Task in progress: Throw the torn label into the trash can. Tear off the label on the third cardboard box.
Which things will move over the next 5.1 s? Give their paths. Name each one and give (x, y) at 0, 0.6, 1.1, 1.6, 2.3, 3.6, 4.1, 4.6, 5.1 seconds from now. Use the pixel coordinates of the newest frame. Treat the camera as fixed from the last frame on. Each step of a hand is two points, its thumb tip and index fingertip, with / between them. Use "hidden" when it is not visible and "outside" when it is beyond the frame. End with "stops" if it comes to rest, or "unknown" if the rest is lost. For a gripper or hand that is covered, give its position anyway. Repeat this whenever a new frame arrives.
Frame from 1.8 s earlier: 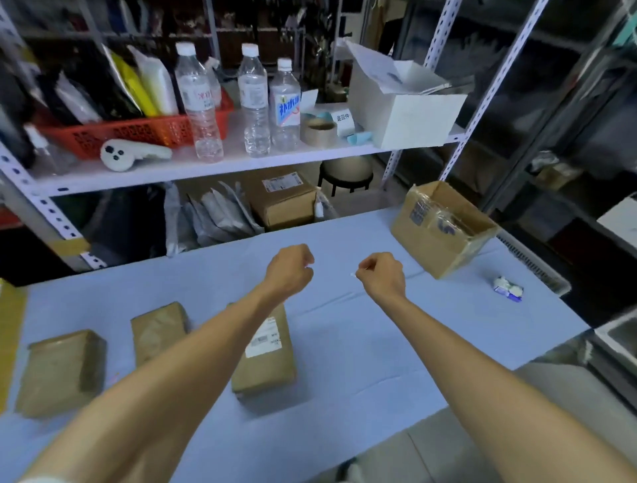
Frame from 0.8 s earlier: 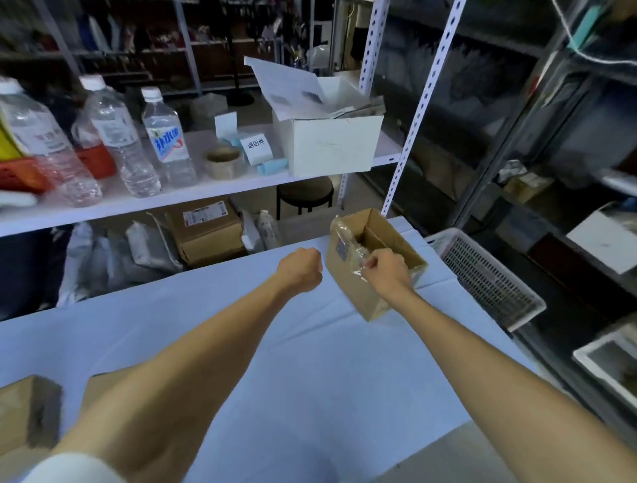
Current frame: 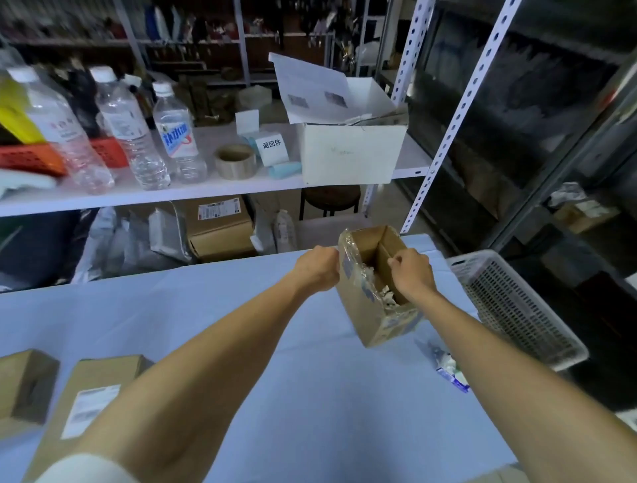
larger closed brown cardboard box: (90, 410) (90, 410) (90, 410) (84, 423) (62, 438) (55, 463) (55, 460) stops
white barcode shipping label: (90, 410) (90, 410) (90, 410) (87, 414) (66, 437) (56, 465) (56, 463) stops
left hand: (325, 268)/(332, 267) (171, 301)/(174, 309) (58, 361)/(73, 360) (71, 419)/(45, 396) (42, 481)/(32, 420) outside/(7, 456) outside/(16, 447) outside/(19, 458) outside/(26, 450)
right hand: (393, 256)/(392, 269) (235, 279)/(241, 291) (111, 339)/(124, 332) (109, 405)/(120, 390) outside/(103, 393) outside/(101, 418) stops

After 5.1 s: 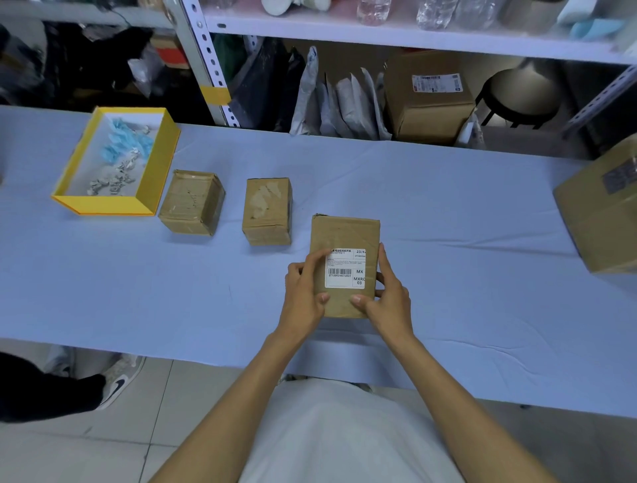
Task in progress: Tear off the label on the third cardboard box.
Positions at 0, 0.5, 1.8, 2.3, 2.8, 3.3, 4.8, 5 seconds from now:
left hand: (321, 297)/(330, 251) (329, 251)/(329, 257) (337, 255)/(330, 257) (335, 255)/(329, 258) (337, 256)/(331, 262) (339, 258)/(331, 261) (336, 257)/(330, 255) (335, 262)/(324, 246)

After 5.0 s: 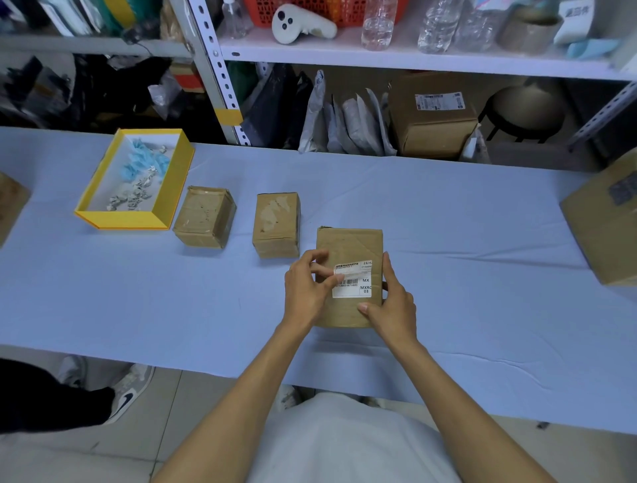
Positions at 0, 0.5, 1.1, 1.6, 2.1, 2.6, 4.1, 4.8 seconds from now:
white barcode shipping label: (352, 280) (352, 280) (353, 279) (355, 280) (345, 257) (297, 219) (300, 214) (309, 217)
left hand: (342, 273)/(332, 258) (345, 270)/(339, 270) (345, 270)/(340, 271) (349, 271)/(342, 275) (331, 257)/(328, 257) (324, 282)/(298, 230) (324, 285)/(300, 235) (333, 288)/(308, 234)
right hand: (360, 305)/(390, 252) (359, 303)/(390, 250) (359, 304)/(392, 251) (360, 304)/(394, 252) (359, 304)/(394, 252) (357, 305)/(391, 247) (340, 278)/(393, 219) (329, 290)/(389, 231)

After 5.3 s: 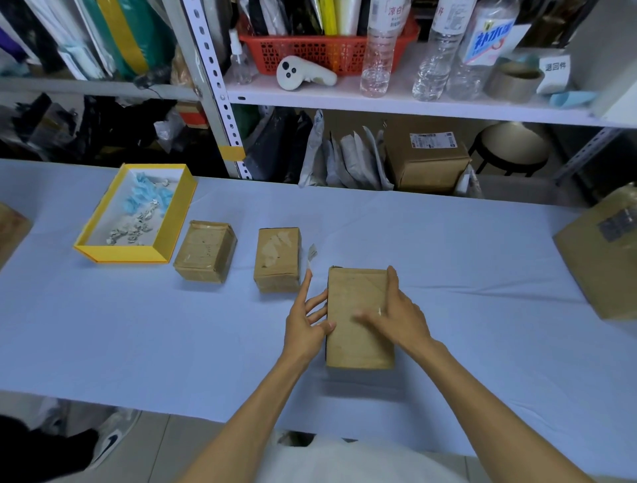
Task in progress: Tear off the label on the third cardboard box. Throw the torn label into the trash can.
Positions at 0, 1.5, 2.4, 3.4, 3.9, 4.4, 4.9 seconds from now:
larger closed brown cardboard box: (360, 318) (367, 256) stops
white barcode shipping label: (312, 254) (334, 203) (354, 258) (370, 264) (368, 253) (368, 263) (367, 258)
left hand: (332, 326)/(310, 273) (343, 252)/(328, 215) (341, 250)/(340, 249) (358, 264)/(346, 258) (368, 252)/(368, 247) (368, 257)/(366, 251) (367, 256)/(366, 254)
right hand: (353, 310)/(392, 267) (385, 245)/(393, 236) (363, 260)/(366, 249) (379, 268)/(378, 263) (371, 254)/(368, 250) (371, 260)/(370, 260) (369, 260)/(368, 261)

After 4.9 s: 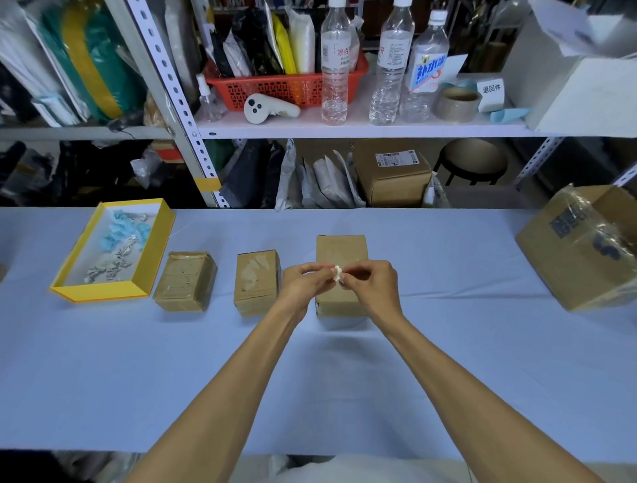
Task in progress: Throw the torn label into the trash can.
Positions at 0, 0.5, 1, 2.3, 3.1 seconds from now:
white barcode shipping label: (337, 273) (344, 273) (353, 283) (576, 304) outside
left hand: (338, 271)/(336, 269) (343, 272)/(339, 271) (352, 284)/(351, 282) (498, 289)/(509, 289) (567, 265)/(566, 271)
right hand: (339, 274)/(338, 276) (352, 279)/(335, 265) (347, 286)/(352, 284) (577, 311)/(577, 302) outside

